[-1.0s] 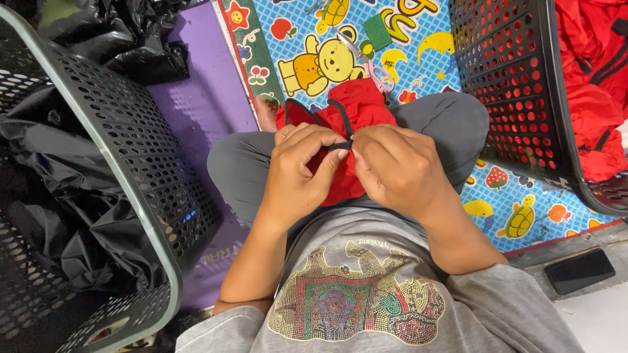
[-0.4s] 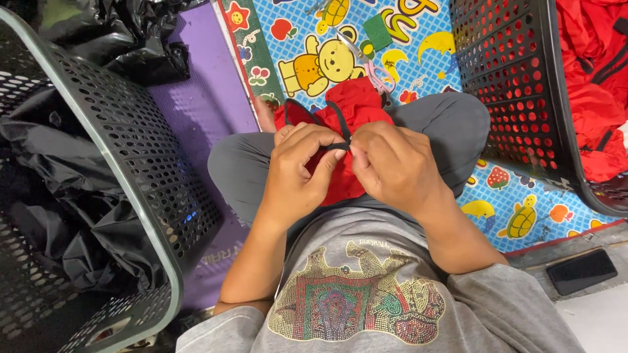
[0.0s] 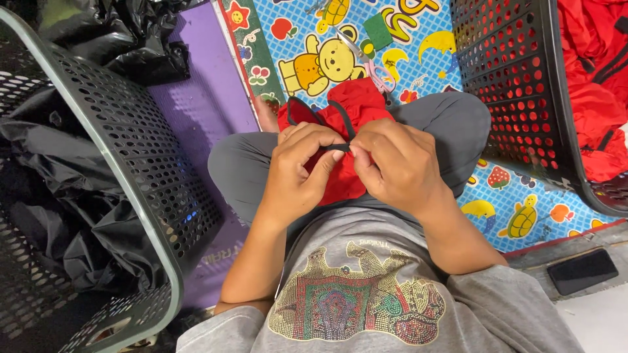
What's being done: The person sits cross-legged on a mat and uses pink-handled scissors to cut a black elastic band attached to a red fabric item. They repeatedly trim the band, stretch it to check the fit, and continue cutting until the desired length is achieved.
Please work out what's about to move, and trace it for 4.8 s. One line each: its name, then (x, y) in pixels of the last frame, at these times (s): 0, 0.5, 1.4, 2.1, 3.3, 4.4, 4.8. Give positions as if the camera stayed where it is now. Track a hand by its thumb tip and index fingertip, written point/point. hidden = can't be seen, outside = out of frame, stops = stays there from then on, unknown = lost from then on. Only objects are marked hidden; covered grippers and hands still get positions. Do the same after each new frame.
red fabric item with black elastic band: (342, 137) (345, 161) (338, 148) (339, 142) (347, 134) (328, 154) (316, 170)
pink-handled scissors: (365, 61) (365, 61) (365, 61) (365, 61) (365, 61) (391, 40) (384, 133)
left hand: (341, 146)/(346, 149) (335, 149)/(341, 145) (329, 141)/(332, 140) (336, 127)/(336, 121) (330, 110)/(332, 104) (300, 119)/(307, 112) (297, 128)/(308, 119)
right hand: (356, 139)/(354, 140) (360, 144)/(356, 138) (341, 132)/(342, 134) (343, 109)/(341, 113) (384, 48)/(379, 61) (393, 83)/(395, 65) (400, 182)/(394, 148)

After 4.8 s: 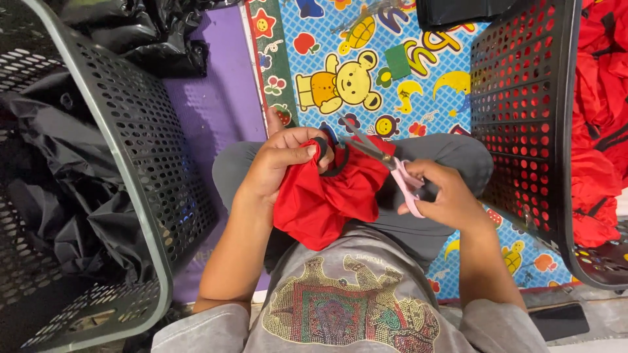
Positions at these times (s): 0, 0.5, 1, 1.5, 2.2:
red fabric item with black elastic band: (327, 189) (324, 195) (323, 195) (327, 188) (294, 122)
pink-handled scissors: (391, 164) (386, 170) (389, 171) (414, 163) (385, 178)
right hand: (400, 211)/(399, 178) (412, 201)/(406, 176) (418, 199)/(411, 177) (409, 203)/(416, 176) (407, 215)/(407, 193)

